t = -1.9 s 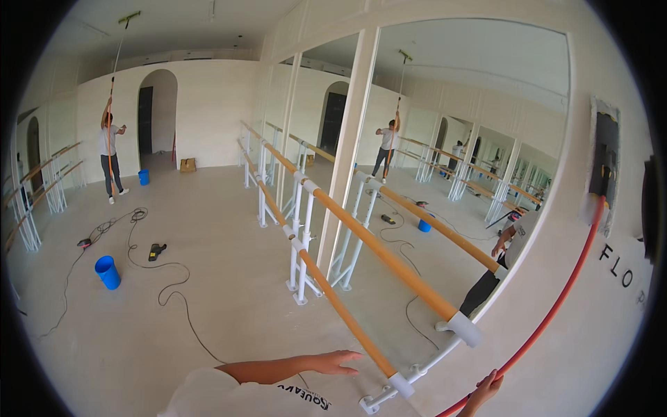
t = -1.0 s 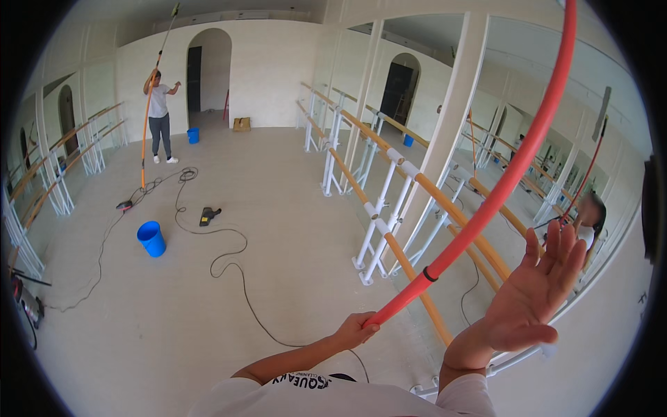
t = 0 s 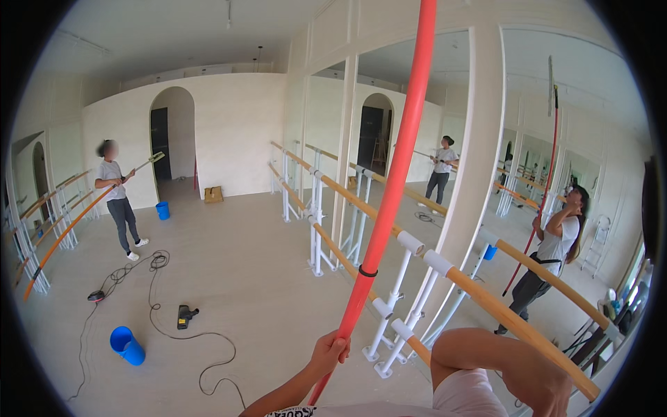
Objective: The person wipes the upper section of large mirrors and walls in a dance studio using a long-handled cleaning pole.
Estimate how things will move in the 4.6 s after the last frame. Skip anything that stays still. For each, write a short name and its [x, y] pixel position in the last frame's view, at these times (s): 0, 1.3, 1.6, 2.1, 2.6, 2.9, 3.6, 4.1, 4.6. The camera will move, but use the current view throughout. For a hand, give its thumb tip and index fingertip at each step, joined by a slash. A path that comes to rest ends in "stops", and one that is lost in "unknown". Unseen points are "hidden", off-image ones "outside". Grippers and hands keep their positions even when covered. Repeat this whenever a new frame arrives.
long red-handled flat mop: [407, 130] [306, 110] [288, 115] [275, 112] [273, 111] [276, 113] [271, 107] stops
left hand: [346, 336]/[350, 346] [280, 206]/[282, 206] [266, 185]/[267, 186] [256, 149]/[257, 150] [267, 137]/[269, 133] [275, 132]/[277, 129] [279, 110]/[281, 108] [282, 111]/[285, 107] [278, 118]/[283, 113]

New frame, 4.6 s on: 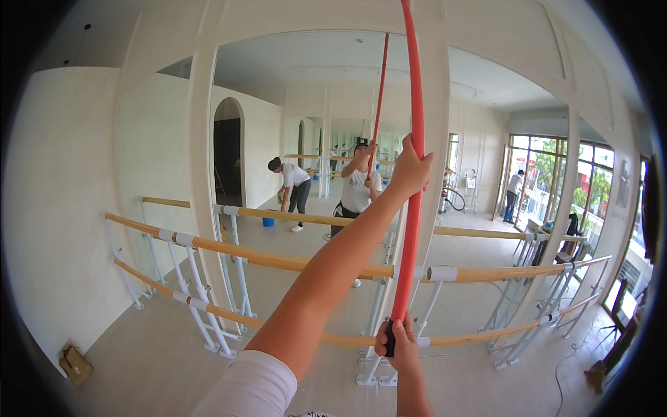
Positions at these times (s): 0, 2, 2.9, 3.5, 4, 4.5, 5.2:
long red-handled flat mop: [417, 104] [424, 141] [222, 126] [438, 137] [432, 92] [339, 65] [210, 82]
left hand: [431, 157]/[412, 136] [445, 195]/[416, 158] [253, 154]/[233, 136] [465, 207]/[431, 169] [458, 142]/[425, 112] [364, 116]/[367, 126] [232, 118]/[241, 124]
right hand: [396, 320]/[393, 303] [392, 415]/[389, 398] [287, 372]/[280, 358] outside [414, 383]/[407, 365] [323, 292]/[328, 271] [218, 265]/[225, 255]

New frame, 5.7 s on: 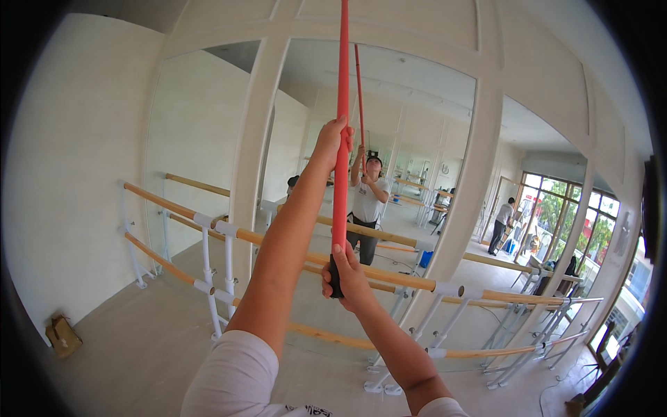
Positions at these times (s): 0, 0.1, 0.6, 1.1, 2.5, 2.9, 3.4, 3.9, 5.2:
long red-handled flat mop: [344, 89] [337, 90] [344, 100] [333, 103] [538, 205] [510, 185] [490, 168] [491, 156] [570, 220]
left hand: [343, 115]/[346, 123] [337, 126]/[341, 131] [354, 132]/[352, 135] [346, 130]/[328, 114] [545, 246]/[531, 218] [525, 227]/[515, 213] [507, 201]/[502, 200] [498, 165]/[481, 158] [586, 252]/[575, 236]
right hand: [337, 245]/[330, 243] [336, 256]/[329, 255] [358, 269]/[347, 267] [347, 326]/[334, 311] [496, 415]/[486, 411] [494, 411]/[500, 397] [522, 393]/[539, 367] [542, 373]/[559, 348] outside

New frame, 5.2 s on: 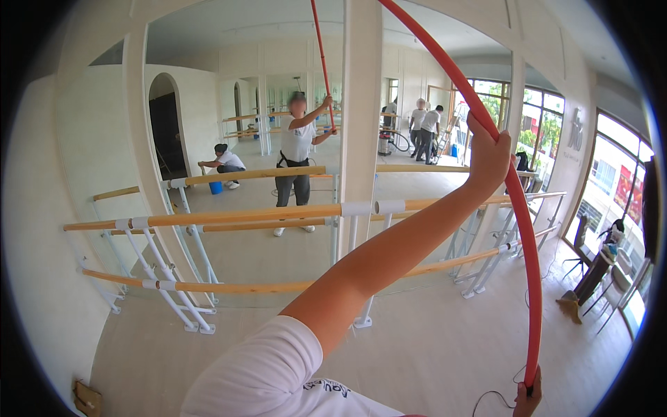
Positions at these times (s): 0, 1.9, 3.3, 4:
long red-handled flat mop: [469, 96] [368, 72] [148, 53] outside
left hand: [504, 134]/[481, 115] [408, 118]/[387, 101] [175, 63]/[174, 63] [257, 12]/[235, 7]
right hand: [520, 385]/[535, 367] [449, 379]/[463, 361] [190, 197]/[197, 177] [304, 107]/[297, 91]

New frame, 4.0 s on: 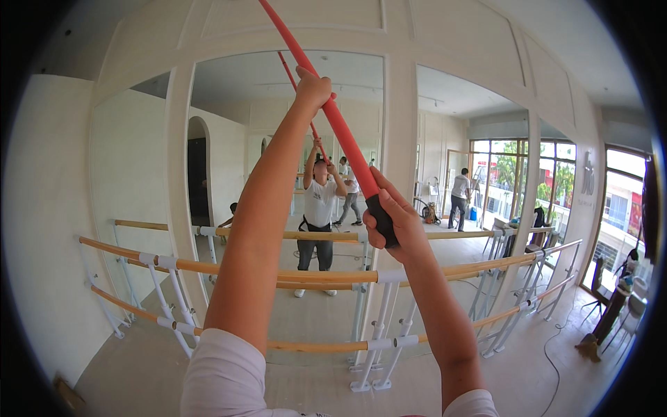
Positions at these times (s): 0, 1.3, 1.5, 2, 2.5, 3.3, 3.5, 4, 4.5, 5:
long red-handled flat mop: [302, 60] [418, 176] [416, 179] [452, 187] [467, 153] [483, 152] [483, 159] [490, 186] [479, 188] [493, 181]
left hand: [327, 80]/[303, 70] [432, 260]/[409, 228] [435, 285]/[415, 254] [465, 267]/[460, 267] [479, 185]/[469, 181] [494, 181]/[484, 175] [490, 188]/[481, 181] [502, 226]/[493, 217] [499, 259]/[488, 246] [507, 221]/[496, 211]
right hand: [386, 187]/[373, 169] [415, 376]/[408, 357] [408, 395]/[406, 377] [436, 386]/[430, 373] [473, 305]/[464, 299] [495, 285]/[480, 282] [495, 287]/[480, 286] [503, 317]/[489, 319] [495, 344]/[478, 349] [510, 325]/[493, 318]

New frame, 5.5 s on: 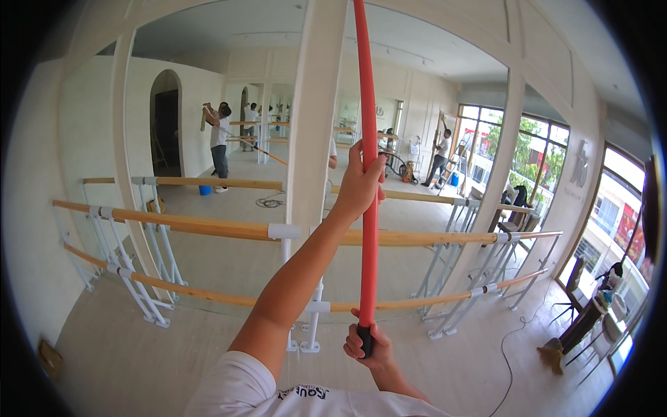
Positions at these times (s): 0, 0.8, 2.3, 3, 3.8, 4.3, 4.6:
long red-handled flat mop: [368, 109] [376, 81] outside [426, 15] outside outside outside
left hand: [382, 160]/[370, 146] [393, 177]/[366, 139] [410, 69]/[401, 69] [490, 127]/[464, 101] [324, 21]/[321, 16] [324, 0]/[327, 7] [325, 20]/[323, 25]
right hand: [377, 327]/[352, 310] [384, 315]/[365, 292] [401, 165]/[401, 140] [469, 263]/[485, 211] [337, 111]/[348, 82] [318, 76]/[333, 54] [306, 77]/[324, 58]

